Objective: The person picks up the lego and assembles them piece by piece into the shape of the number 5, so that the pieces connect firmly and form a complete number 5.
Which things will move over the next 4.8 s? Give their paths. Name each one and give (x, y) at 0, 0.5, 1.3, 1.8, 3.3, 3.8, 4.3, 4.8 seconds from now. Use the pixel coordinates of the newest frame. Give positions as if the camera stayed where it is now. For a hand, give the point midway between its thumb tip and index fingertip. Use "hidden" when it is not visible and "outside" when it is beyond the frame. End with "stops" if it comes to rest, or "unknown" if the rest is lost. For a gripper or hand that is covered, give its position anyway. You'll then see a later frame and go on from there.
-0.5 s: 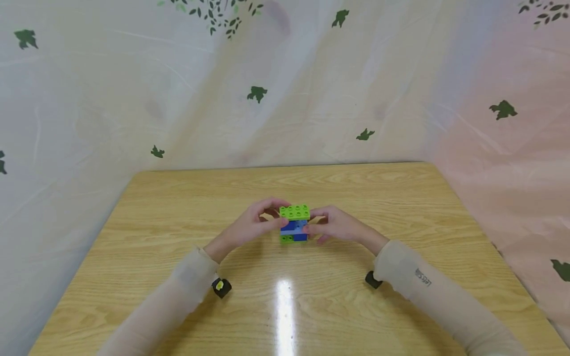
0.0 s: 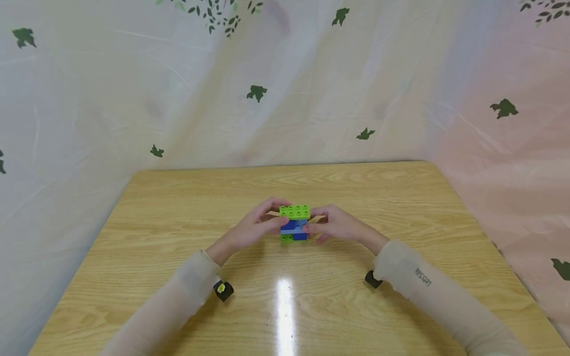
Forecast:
left hand: (290, 211) (291, 211) (291, 213) (288, 215) (283, 218) (283, 217) (282, 202) (279, 195)
right hand: (302, 225) (302, 225) (302, 226) (301, 228) (303, 217) (303, 215) (303, 198) (302, 192)

